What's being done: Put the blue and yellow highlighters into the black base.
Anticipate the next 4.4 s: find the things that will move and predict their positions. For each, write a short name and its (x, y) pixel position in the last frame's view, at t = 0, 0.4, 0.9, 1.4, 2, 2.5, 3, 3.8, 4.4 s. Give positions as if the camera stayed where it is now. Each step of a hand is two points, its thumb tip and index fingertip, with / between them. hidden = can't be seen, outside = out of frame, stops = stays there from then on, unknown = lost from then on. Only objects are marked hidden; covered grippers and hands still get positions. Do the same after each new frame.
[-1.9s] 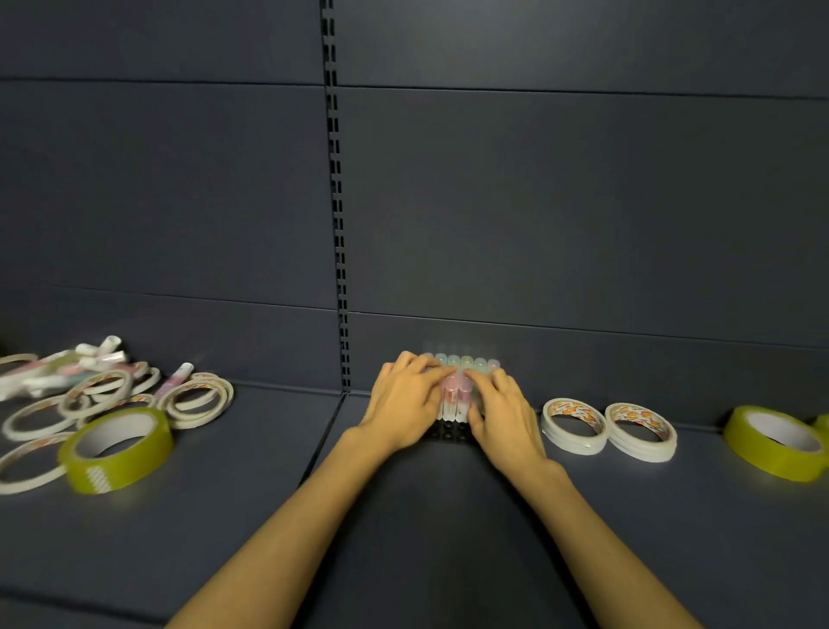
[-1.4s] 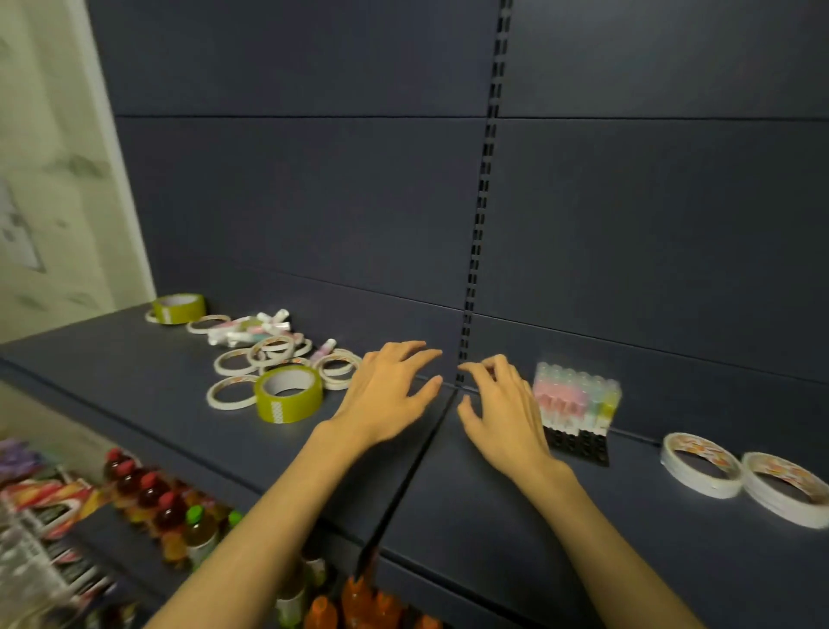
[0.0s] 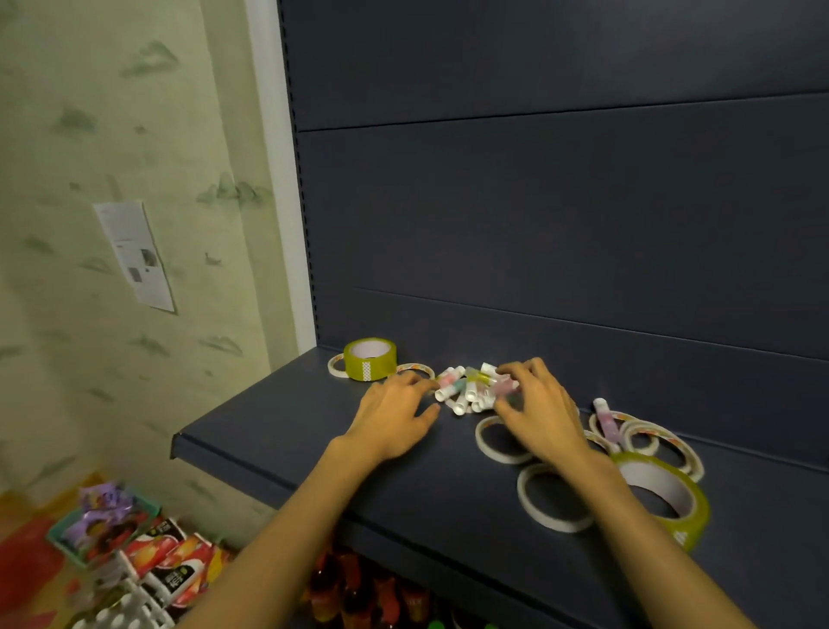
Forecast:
blue highlighter: hidden (452, 383) (448, 383) (426, 362) (482, 346) (691, 412) outside outside outside
yellow highlighter: (477, 377) (477, 377) (470, 374) (466, 374) (542, 348) (801, 482) outside outside outside
left hand: (439, 402)/(441, 378) (448, 385)/(447, 372) (451, 383)/(448, 374) (421, 363)/(423, 373) (478, 367)/(487, 356) (702, 433)/(695, 407) outside outside outside
right hand: (496, 397)/(497, 369) (497, 397)/(498, 376) (458, 377)/(478, 382) (458, 379)/(480, 388) (538, 361)/(529, 364) (801, 498)/(811, 422) outside outside outside

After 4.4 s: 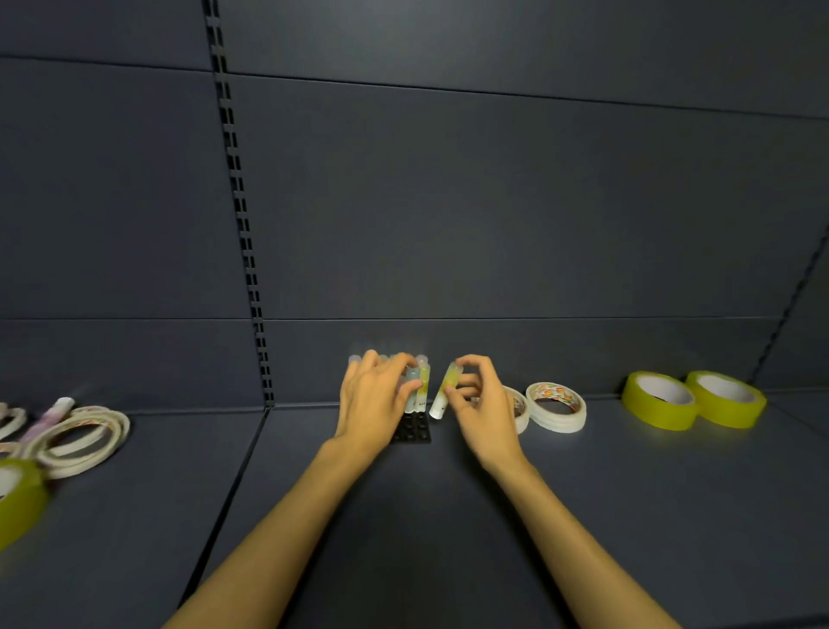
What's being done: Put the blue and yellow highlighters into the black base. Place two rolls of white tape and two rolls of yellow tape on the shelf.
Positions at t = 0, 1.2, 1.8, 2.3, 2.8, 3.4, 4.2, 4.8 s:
yellow highlighter: (446, 390) (424, 392) stops
wide yellow tape roll: (17, 499) (17, 499) (17, 499) (17, 499) (17, 499) outside outside (64, 529)
left hand: (418, 378)/(411, 367) (386, 391)/(410, 365) (258, 456)/(279, 426) outside outside outside outside outside
right hand: (450, 389)/(456, 366) (427, 405)/(423, 374) (387, 412)/(386, 366) (114, 475)/(109, 443) outside outside outside (15, 569)/(37, 526)

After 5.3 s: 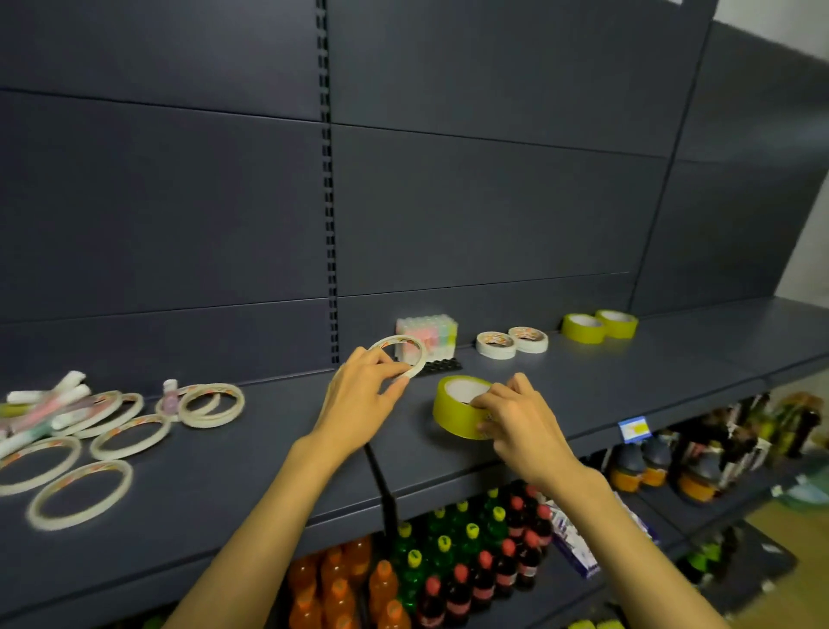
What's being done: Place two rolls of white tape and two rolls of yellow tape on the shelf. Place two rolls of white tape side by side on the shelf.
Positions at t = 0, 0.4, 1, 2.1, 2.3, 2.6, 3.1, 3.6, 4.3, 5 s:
wide yellow tape roll: (466, 406) (558, 395) (573, 349) (584, 311) stops
thin white tape roll: (398, 357) (491, 351) (496, 333) stops
left hand: (406, 374)/(414, 368) (509, 367)/(514, 358) (516, 336)/(517, 329) (560, 328)/(556, 318) (569, 323)/(565, 316) (575, 328)/(568, 322) (555, 354)/(536, 345) (468, 404)/(443, 383) (197, 529)/(173, 495) (88, 448)/(99, 432)
right hand: (486, 427)/(475, 405) (582, 408)/(569, 389) (595, 355)/(586, 344) (603, 313)/(594, 304) (599, 317)/(589, 309) (604, 319)/(592, 308) (571, 331)/(559, 325) (483, 383)/(465, 372) (240, 482)/(218, 470) (193, 424)/(187, 408)

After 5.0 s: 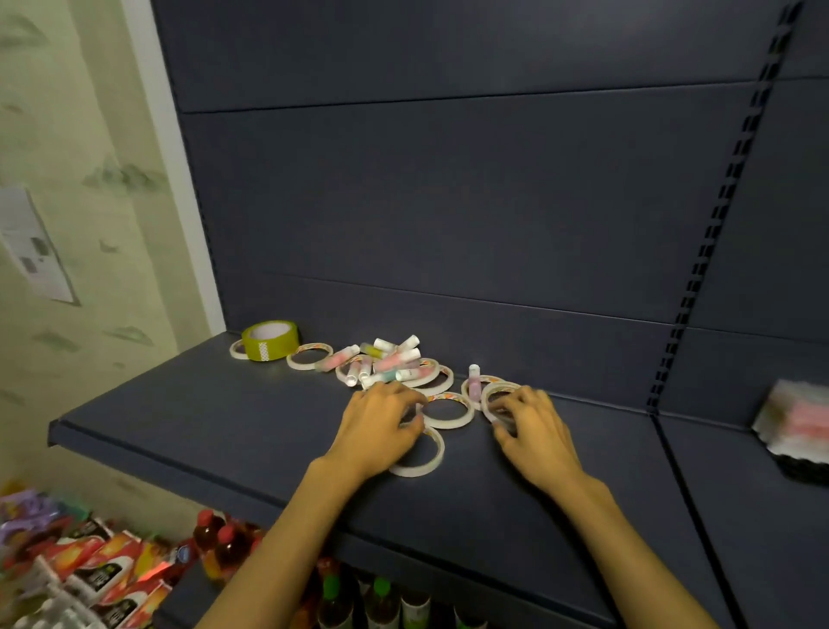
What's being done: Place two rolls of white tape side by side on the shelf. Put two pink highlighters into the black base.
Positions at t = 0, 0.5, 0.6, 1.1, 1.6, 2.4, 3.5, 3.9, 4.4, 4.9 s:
thin white tape roll: (447, 410) (452, 409) (451, 410) (490, 402) (724, 482) outside outside stops
thin white tape roll: (505, 401) (519, 410) (528, 411) (600, 441) outside outside outside outside outside outside
left hand: (420, 413)/(427, 400) (454, 415)/(458, 413) (456, 417)/(455, 423) (493, 418)/(489, 424) (756, 520)/(772, 518) outside outside outside outside (811, 512)/(763, 460)
right hand: (495, 422)/(491, 402) (516, 429)/(515, 429) (526, 433)/(523, 434) (590, 476)/(590, 470) outside outside outside outside outside outside/(825, 497)

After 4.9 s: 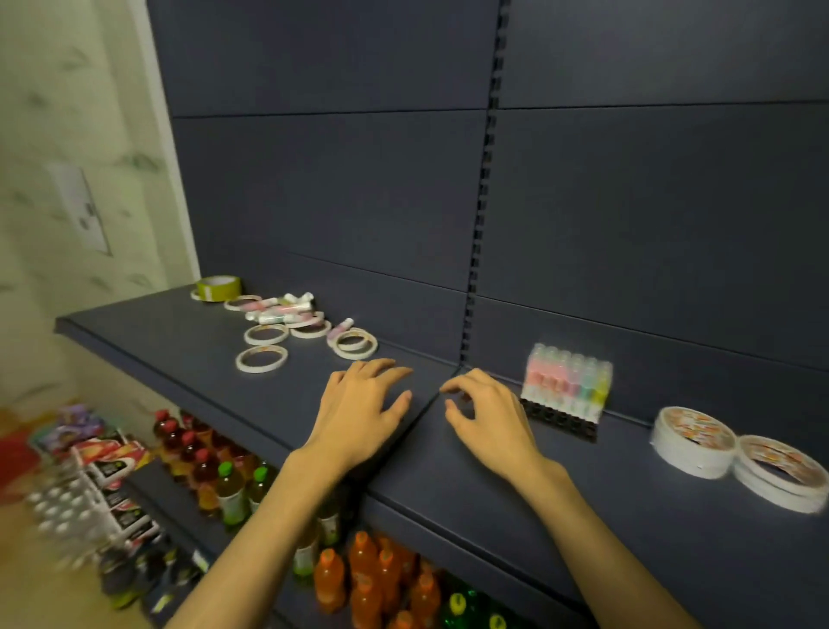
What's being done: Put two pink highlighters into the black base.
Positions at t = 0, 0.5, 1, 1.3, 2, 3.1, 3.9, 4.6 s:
pink highlighter: hidden hidden hidden hidden (242, 304) (250, 291) (308, 331) (418, 377)
pink highlighter: (276, 311) (276, 311) (276, 311) (276, 311) (279, 311) (285, 288) (342, 363) (502, 427)
left hand: (408, 390)/(409, 363) (219, 357)/(232, 338) (213, 312)/(222, 297) (232, 295)/(240, 291) (254, 312)/(246, 316) (259, 293)/(267, 293) (318, 337)/(327, 332) (431, 381)/(434, 363)
right hand: (447, 401)/(441, 390) (270, 356)/(272, 347) (260, 317)/(260, 309) (274, 307)/(279, 303) (275, 315)/(284, 309) (286, 299)/(296, 301) (334, 370)/(359, 360) (499, 423)/(517, 421)

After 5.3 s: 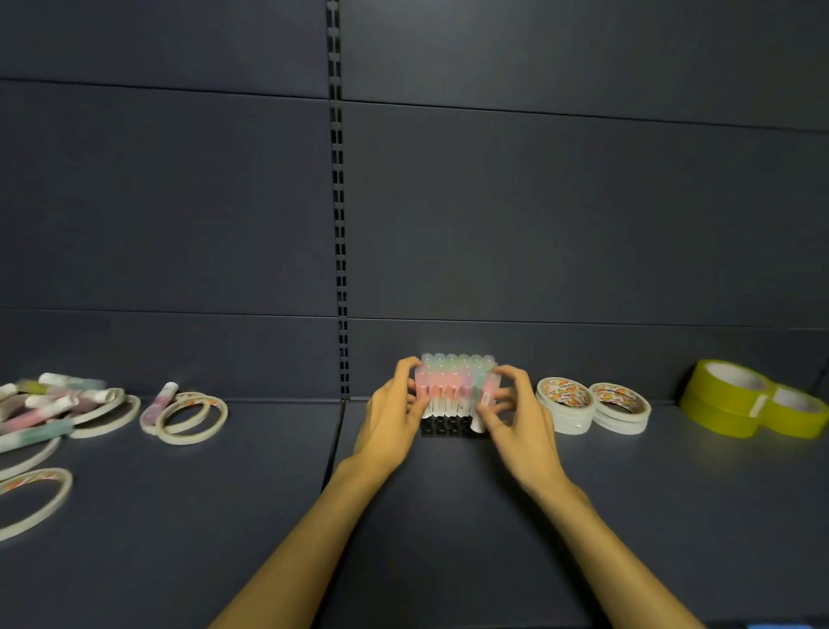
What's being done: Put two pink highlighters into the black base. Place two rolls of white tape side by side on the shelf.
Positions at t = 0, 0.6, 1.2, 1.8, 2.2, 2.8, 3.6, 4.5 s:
pink highlighter: (422, 390) (429, 398) (431, 399) (433, 405) hidden hidden hidden hidden
pink highlighter: (486, 401) (446, 396) (446, 398) (446, 404) hidden hidden hidden hidden
thin white tape roll: (26, 503) (26, 503) (26, 503) (26, 503) (26, 503) (31, 504) (105, 433) (395, 465)
thin white tape roll: (192, 419) (192, 419) (192, 419) (192, 419) (192, 419) (192, 417) (234, 424) (498, 481)
left hand: (428, 394)/(424, 364) (414, 411)/(425, 384) (402, 426)/(423, 381) (298, 423)/(291, 389) outside outside (44, 457)/(71, 450) (371, 512)/(386, 498)
right hand: (481, 402)/(492, 372) (448, 397)/(451, 373) (453, 407)/(444, 377) (357, 428)/(341, 396) (92, 486)/(84, 450) (89, 467)/(93, 435) (182, 449)/(183, 453) (467, 552)/(466, 549)

